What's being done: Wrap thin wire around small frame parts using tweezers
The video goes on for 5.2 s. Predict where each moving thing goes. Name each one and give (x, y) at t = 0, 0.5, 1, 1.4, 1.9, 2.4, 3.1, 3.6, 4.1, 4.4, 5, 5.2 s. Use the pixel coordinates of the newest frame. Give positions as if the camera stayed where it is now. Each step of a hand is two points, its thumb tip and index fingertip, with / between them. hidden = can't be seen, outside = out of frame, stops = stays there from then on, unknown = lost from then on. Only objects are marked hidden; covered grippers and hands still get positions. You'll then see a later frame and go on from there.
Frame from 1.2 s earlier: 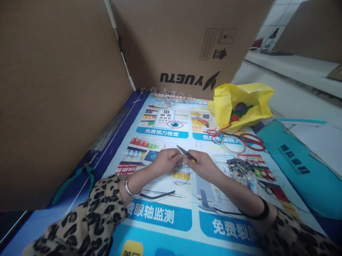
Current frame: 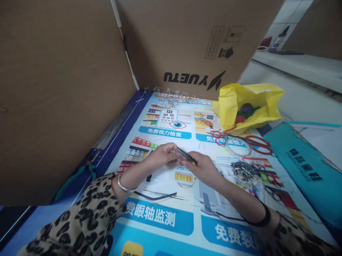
yellow-handled needle-nose pliers: (189, 157) (188, 160) (187, 156) (198, 146) (272, 149) (259, 157) (263, 147) (260, 165) (258, 165) (272, 151) (275, 154) (277, 153)
pile of small wire pieces: (246, 174) (246, 174) (246, 174) (246, 174) (246, 174) (246, 174) (246, 174) (247, 172) (247, 173) (252, 172) stops
left hand: (184, 155)/(180, 155) (185, 159)/(183, 157) (178, 160)/(178, 159) (178, 159)/(175, 160) (184, 167)/(184, 166) stops
right hand: (184, 161)/(185, 163) (185, 163)/(188, 168) (187, 161)/(188, 160) (199, 153)/(199, 149) (271, 155)/(269, 156) (263, 165)/(257, 159) (263, 160)/(256, 156) (265, 174)/(251, 162) (261, 174)/(251, 166) (264, 158)/(260, 155) (270, 163)/(266, 163) (274, 164)/(270, 164)

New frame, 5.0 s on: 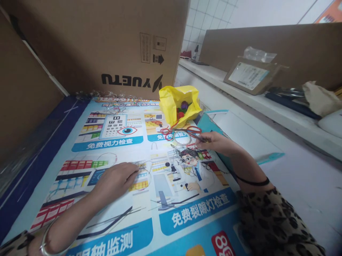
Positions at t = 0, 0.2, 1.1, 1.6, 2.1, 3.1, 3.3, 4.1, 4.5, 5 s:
yellow-handled needle-nose pliers: (199, 138) (200, 137) (191, 146) (187, 148) (190, 148) (198, 140) (195, 139) (194, 143) (186, 148) (179, 150)
right hand: (197, 146)/(196, 146) (200, 146)/(199, 146) (193, 150)/(193, 152) (189, 151)/(189, 151) (193, 151)/(193, 150) (198, 148)/(200, 148) (195, 149)/(196, 149) (192, 147)/(195, 148) (185, 151)/(188, 151) (187, 152)/(186, 152)

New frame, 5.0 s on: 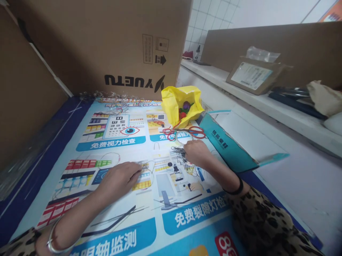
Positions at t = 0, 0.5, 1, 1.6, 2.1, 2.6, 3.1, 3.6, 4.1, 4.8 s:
yellow-handled needle-nose pliers: (182, 150) (190, 148) (198, 140) (186, 144) (186, 147) (195, 140) (195, 139) (188, 146) (152, 154) (154, 156)
right hand: (189, 153)/(188, 152) (192, 151)/(193, 151) (195, 145)/(199, 147) (186, 147)/(190, 147) (190, 150)/(191, 148) (194, 145)/(197, 145) (194, 144)/(198, 145) (187, 156)/(184, 154) (149, 164)/(150, 164) (145, 163)/(149, 163)

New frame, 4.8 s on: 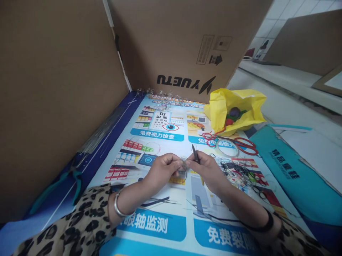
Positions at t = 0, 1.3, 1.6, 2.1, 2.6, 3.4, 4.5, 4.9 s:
yellow-handled needle-nose pliers: (196, 156) (216, 141) (205, 143) (240, 145) (259, 170) (275, 168) (255, 163) (238, 163)
left hand: (183, 162)/(182, 167) (179, 157)/(180, 159) (178, 157)/(179, 160) (180, 160)/(179, 162) stops
right hand: (187, 161)/(190, 163) (209, 146)/(212, 148) (204, 147)/(207, 149) (236, 151)/(243, 156) (257, 176)/(243, 164) (264, 172)/(267, 176) (247, 165)/(250, 170) (239, 166)/(238, 166)

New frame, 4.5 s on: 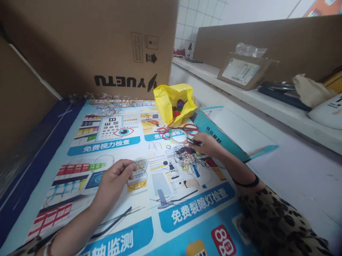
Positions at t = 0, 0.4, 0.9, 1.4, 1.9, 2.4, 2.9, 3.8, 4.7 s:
yellow-handled needle-nose pliers: (196, 142) (187, 146) (199, 138) (145, 152) (143, 148) (141, 153) (142, 151) (137, 157) (160, 132)
thin wire ring frame: (137, 173) (137, 173) (137, 173) (132, 178) (129, 173) (130, 175) stops
left hand: (134, 165)/(134, 165) (135, 165)/(135, 165) (135, 166)/(136, 165) (134, 167)/(141, 166) (126, 161)/(127, 164) (126, 160)/(127, 164) (120, 156)/(125, 161) (124, 162)/(126, 166) (116, 157)/(118, 162)
right hand: (191, 146)/(194, 148) (188, 148)/(187, 148) (193, 145)/(197, 146) (142, 159)/(149, 160) (135, 157)/(140, 157) (131, 161)/(135, 160) (132, 158)/(137, 159) (131, 163)/(139, 165) (154, 128)/(150, 132)

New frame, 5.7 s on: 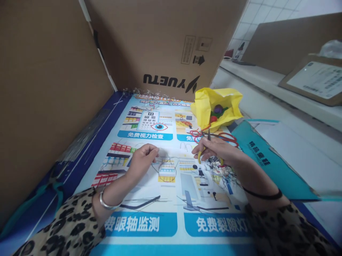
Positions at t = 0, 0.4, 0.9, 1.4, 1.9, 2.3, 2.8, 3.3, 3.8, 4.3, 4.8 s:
yellow-handled needle-nose pliers: (207, 142) (221, 138) (214, 142) (213, 138) (219, 137) (225, 136) (191, 155) (216, 144) (247, 131) (247, 133) (238, 164)
thin wire ring frame: (166, 168) (166, 168) (166, 167) (167, 168) (166, 168) (166, 168) (167, 168) (167, 168) (174, 167) (166, 166) (167, 166)
left hand: (158, 149)/(158, 152) (160, 150)/(159, 153) (161, 151)/(160, 154) (161, 151)/(160, 155) (161, 151)/(160, 155) (161, 151)/(160, 154) (161, 152)/(161, 155) (161, 151)/(159, 153) (183, 149)/(178, 152) (184, 149)/(180, 149) (177, 152)/(175, 152)
right hand: (203, 139)/(199, 152) (215, 137)/(216, 148) (209, 148)/(213, 153) (205, 137)/(204, 142) (210, 138)/(212, 141) (216, 141)/(218, 144) (195, 156)/(197, 158) (196, 156)/(195, 156) (242, 134)/(241, 137) (245, 137)/(244, 138) (252, 169)/(250, 171)

